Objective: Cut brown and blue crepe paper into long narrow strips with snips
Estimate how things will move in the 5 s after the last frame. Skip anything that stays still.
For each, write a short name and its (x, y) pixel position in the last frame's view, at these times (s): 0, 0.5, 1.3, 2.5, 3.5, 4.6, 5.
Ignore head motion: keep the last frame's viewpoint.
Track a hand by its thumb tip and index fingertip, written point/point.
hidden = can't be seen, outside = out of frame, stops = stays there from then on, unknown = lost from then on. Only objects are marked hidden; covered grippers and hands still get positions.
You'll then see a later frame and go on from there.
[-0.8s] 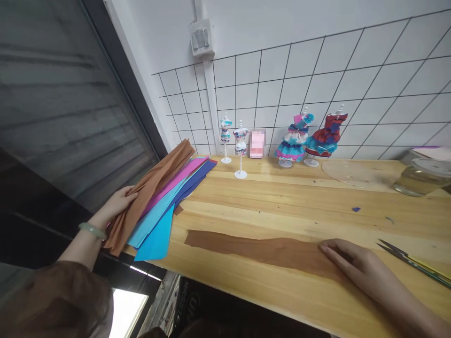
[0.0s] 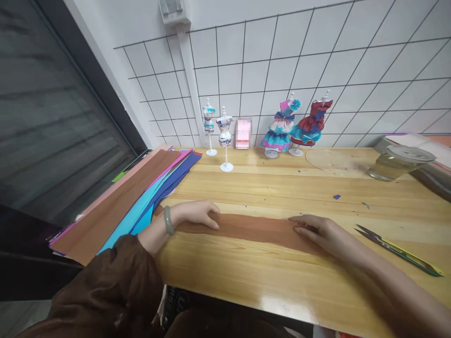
single brown crepe paper strip: (250, 228) (249, 208) (246, 207) (246, 207) (245, 205) (247, 200) (245, 201)
left hand: (219, 228)/(214, 226) (208, 199)/(203, 200) (232, 231)/(237, 202) (206, 222)/(200, 198) (239, 217)/(243, 210) (190, 197)/(194, 195) (185, 192)/(183, 196)
right hand: (299, 229)/(290, 224) (302, 205)/(298, 199) (304, 206)/(298, 194) (278, 222)/(285, 201) (296, 215)/(284, 209) (309, 202)/(306, 204) (309, 201)/(309, 203)

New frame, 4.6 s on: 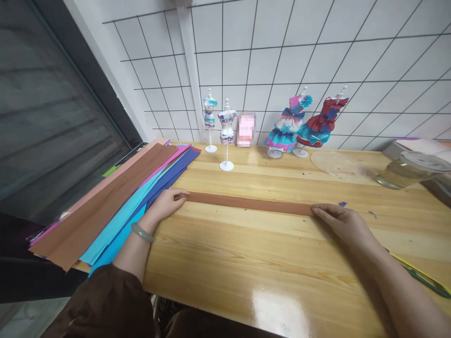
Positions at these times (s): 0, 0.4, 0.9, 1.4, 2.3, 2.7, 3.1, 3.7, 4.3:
single brown crepe paper strip: (248, 203) (245, 203) (244, 203) (243, 202) (242, 203) (240, 203) (244, 203) (242, 202) (237, 204)
left hand: (187, 198)/(191, 195) (182, 192)/(179, 196) (178, 192)/(178, 185) (177, 192)/(177, 182) (178, 192)/(175, 181) (178, 191)/(175, 181) (179, 191)/(175, 181) (179, 191)/(175, 182) (186, 196)/(197, 188)
right hand: (315, 210)/(311, 211) (315, 208)/(314, 210) (315, 209)/(315, 210) (313, 207)/(314, 209) (311, 208)/(312, 210) (313, 205)/(311, 202) (318, 208)/(314, 203) (317, 209)/(313, 205) (304, 214)/(282, 204)

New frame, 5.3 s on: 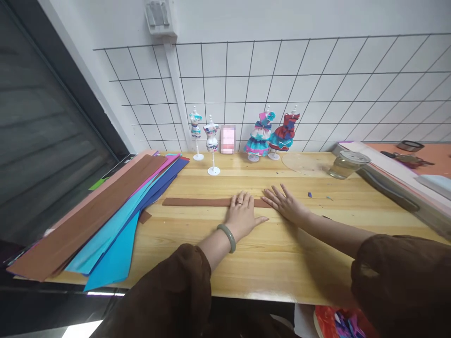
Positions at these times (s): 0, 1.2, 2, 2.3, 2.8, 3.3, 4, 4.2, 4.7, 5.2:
single brown crepe paper strip: (227, 202) (219, 203) (239, 198) (254, 203) (251, 206) (254, 208) stops
left hand: (268, 219)/(254, 196) (181, 206)/(169, 197) (187, 198)/(188, 199) (203, 203)/(205, 205) (204, 207)/(209, 207) (207, 210)/(209, 214) (207, 209)/(200, 218) (207, 208)/(199, 217) (206, 209)/(203, 212) (205, 205)/(199, 213)
right hand: (277, 206)/(261, 198) (252, 203)/(244, 197) (243, 200)/(240, 200) (229, 204)/(223, 197) (221, 210)/(215, 208) (220, 212)/(216, 213) (219, 210)/(223, 214) (218, 211)/(222, 212) stops

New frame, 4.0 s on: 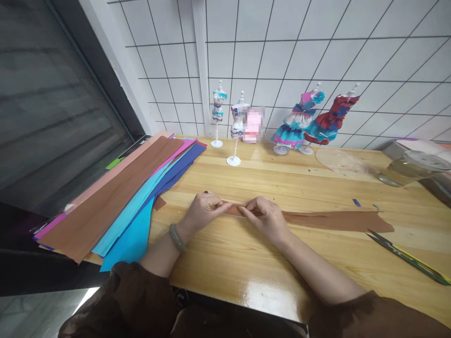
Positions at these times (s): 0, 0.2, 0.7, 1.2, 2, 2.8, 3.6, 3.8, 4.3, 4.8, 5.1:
single brown crepe paper strip: (292, 218) (292, 219) (291, 218) (292, 218) (290, 217) (293, 214) (287, 211) (289, 211) (277, 212) stops
left hand: (230, 205)/(219, 214) (229, 204)/(219, 213) (229, 205)/(224, 208) (227, 201)/(219, 208) (232, 210)/(231, 212) (223, 202)/(222, 203) (223, 216)/(212, 211) (224, 217)/(212, 208) (221, 216)/(209, 208) (254, 252)/(252, 217) (240, 246)/(230, 215)
right hand: (243, 209)/(247, 214) (242, 209)/(246, 211) (243, 208)/(241, 209) (245, 207)/(244, 209) (238, 215)/(235, 209) (254, 206)/(253, 209) (251, 210)/(248, 205) (252, 212)/(245, 204) (248, 244)/(244, 217) (252, 245)/(248, 219) (252, 246)/(248, 220)

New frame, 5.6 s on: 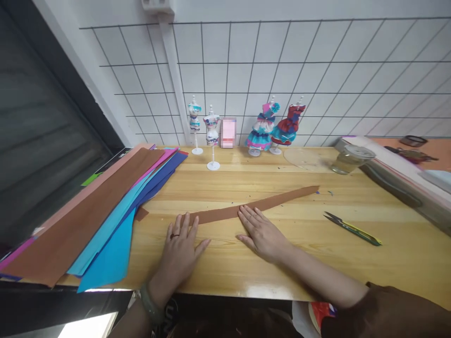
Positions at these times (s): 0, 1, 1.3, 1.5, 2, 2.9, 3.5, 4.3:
single brown crepe paper strip: (255, 206) (238, 210) (237, 211) stops
left hand: (206, 240)/(198, 218) (209, 235)/(201, 214) (239, 243)/(232, 213) stops
right hand: (238, 238)/(238, 213) (303, 212)/(297, 213) (305, 209)/(299, 211) (304, 206)/(299, 209) (307, 203)/(304, 199) (303, 207)/(299, 198) (240, 233)/(237, 210) (292, 227)/(288, 204)

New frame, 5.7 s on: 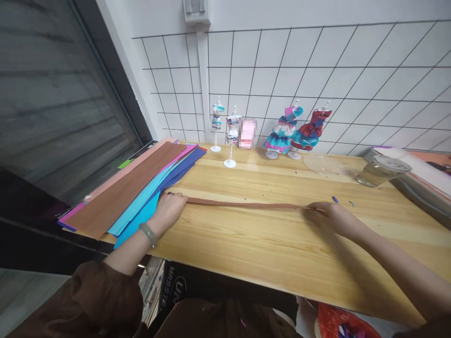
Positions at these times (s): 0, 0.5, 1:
left hand: (182, 202)/(184, 205) (187, 194)/(186, 196) (191, 193)/(183, 197)
right hand: (309, 211)/(306, 213) (315, 204)/(313, 208) unknown

